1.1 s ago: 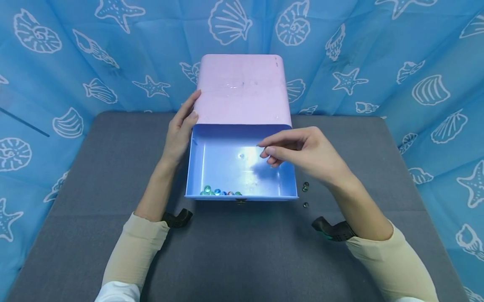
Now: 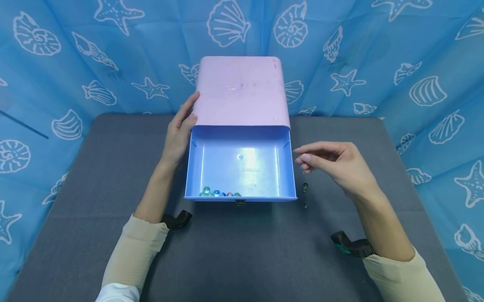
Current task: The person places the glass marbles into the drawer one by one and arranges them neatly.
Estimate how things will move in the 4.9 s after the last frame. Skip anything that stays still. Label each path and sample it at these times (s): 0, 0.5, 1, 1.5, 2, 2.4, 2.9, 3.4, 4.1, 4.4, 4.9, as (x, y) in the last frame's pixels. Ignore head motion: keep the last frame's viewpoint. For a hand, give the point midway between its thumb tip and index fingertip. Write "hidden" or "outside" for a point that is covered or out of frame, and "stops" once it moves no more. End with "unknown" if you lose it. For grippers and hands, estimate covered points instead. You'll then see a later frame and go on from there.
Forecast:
green glass marble: (306, 206) (306, 206) (306, 206) (306, 206) (306, 206) (304, 207) (304, 207) (305, 193) (306, 174) (305, 170) (302, 164)
right hand: (306, 156) (312, 168) (312, 184) (310, 196) (310, 205) (308, 206) (308, 205) (308, 192) (311, 174) (311, 170) (309, 164)

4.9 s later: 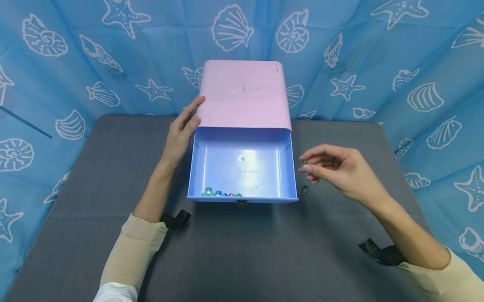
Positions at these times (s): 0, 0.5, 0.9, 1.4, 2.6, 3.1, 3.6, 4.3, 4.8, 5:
green glass marble: (304, 164) (286, 160) (266, 158) (246, 154) (227, 160) (227, 164) (214, 191) stops
right hand: (311, 165) (292, 164) (272, 163) (251, 159) (232, 163) (233, 165) (234, 158) (258, 149) (285, 153) (296, 153)

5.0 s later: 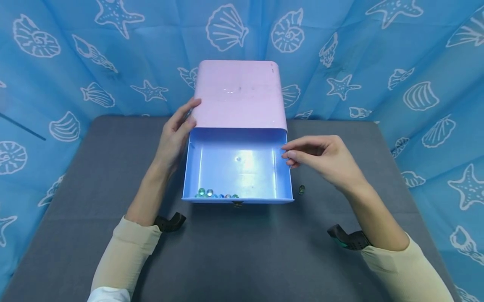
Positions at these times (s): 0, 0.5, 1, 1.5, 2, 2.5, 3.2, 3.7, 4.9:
amber glass marble: (302, 187) (302, 187) (302, 187) (302, 187) (302, 187) (301, 187) (300, 180) (304, 174) (307, 165)
right hand: (292, 153) (304, 160) (307, 173) (306, 180) (309, 185) (306, 186) (306, 180) (308, 173) (312, 162)

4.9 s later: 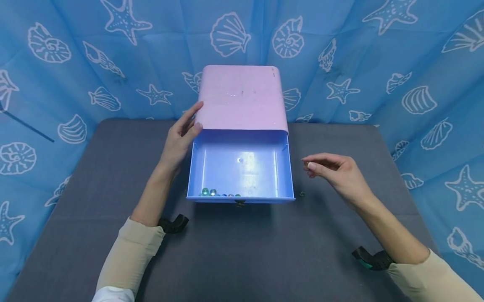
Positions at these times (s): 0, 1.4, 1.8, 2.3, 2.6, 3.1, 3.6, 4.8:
amber glass marble: (306, 164) (262, 155) (244, 156) (230, 156) (226, 158) (225, 165) (224, 168) (210, 185)
right hand: (312, 163) (268, 157) (250, 158) (234, 159) (232, 161) (231, 167) (231, 167) (269, 146)

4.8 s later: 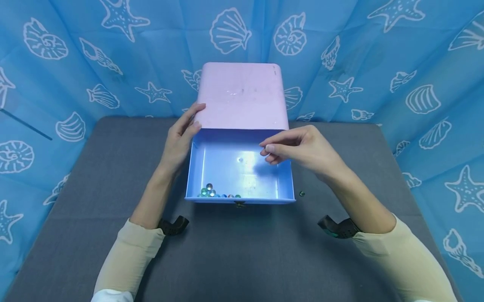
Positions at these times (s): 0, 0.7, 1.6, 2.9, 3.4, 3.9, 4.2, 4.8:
green glass marble: (301, 193) (301, 193) (301, 193) (301, 192) (300, 190) (298, 178) (300, 172) (299, 165)
right hand: (270, 148) (298, 152) (307, 177) (307, 193) (306, 191) (303, 179) (304, 173) (305, 165)

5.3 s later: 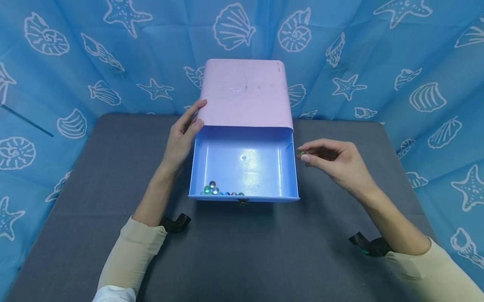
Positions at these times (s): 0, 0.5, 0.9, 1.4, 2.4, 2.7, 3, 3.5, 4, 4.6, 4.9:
green glass marble: (301, 154) (288, 150) (264, 153) (246, 151) (232, 159) (232, 161) (231, 164) (232, 192) stops
right hand: (308, 154) (293, 150) (270, 154) (251, 152) (237, 160) (238, 163) (238, 163) (241, 156) (249, 168) (259, 197) (257, 217)

